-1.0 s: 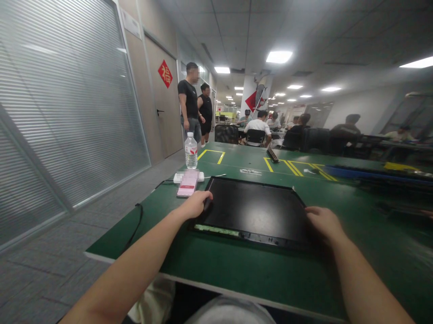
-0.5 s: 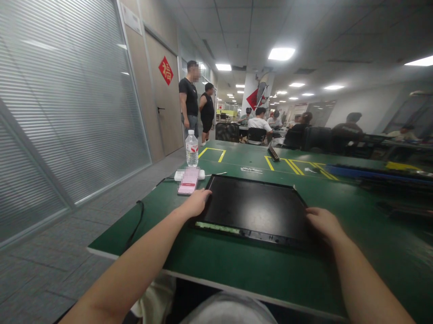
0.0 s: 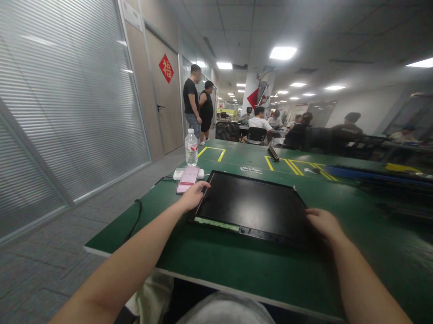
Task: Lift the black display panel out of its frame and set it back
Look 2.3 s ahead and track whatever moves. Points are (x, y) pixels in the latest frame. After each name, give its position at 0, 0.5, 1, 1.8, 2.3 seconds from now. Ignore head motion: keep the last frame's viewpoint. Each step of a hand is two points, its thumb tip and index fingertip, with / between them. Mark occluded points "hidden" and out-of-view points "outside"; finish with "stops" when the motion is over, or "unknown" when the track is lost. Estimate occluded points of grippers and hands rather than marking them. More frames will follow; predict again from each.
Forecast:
left hand: (202, 197)/(210, 188) (204, 194)/(208, 184) (209, 189)/(206, 180) (209, 192)/(212, 187) (214, 196)/(213, 189)

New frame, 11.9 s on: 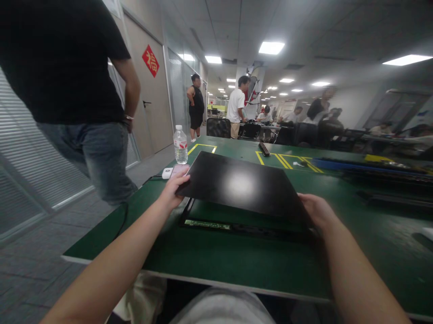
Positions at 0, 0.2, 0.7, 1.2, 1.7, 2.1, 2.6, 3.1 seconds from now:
black display panel: (238, 184) (236, 182) (238, 189) (239, 192) (241, 193) stops
left hand: (192, 178)/(194, 169) (192, 179)/(192, 169) (195, 184)/(193, 173) (200, 189)/(195, 179) (202, 189)/(198, 179) stops

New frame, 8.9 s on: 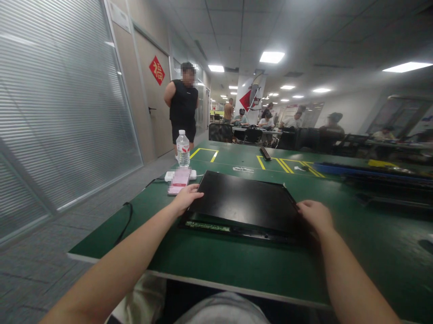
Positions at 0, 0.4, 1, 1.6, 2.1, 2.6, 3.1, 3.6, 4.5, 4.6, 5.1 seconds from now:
left hand: (206, 195)/(205, 186) (206, 193)/(204, 187) (203, 201)/(202, 197) (203, 201)/(202, 198) (204, 204)/(205, 192) (203, 220)/(212, 203) (200, 223)/(213, 203) (201, 222)/(214, 203) (197, 199)/(203, 196) (197, 199)/(203, 196) (193, 199)/(203, 193)

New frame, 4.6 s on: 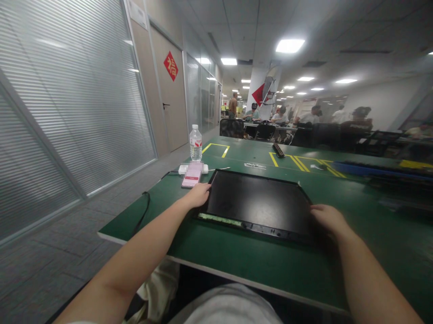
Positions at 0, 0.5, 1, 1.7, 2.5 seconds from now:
left hand: (209, 192)/(214, 190) (205, 193)/(214, 187) (212, 187)/(214, 174) (216, 189)/(212, 178) (216, 187)/(215, 176)

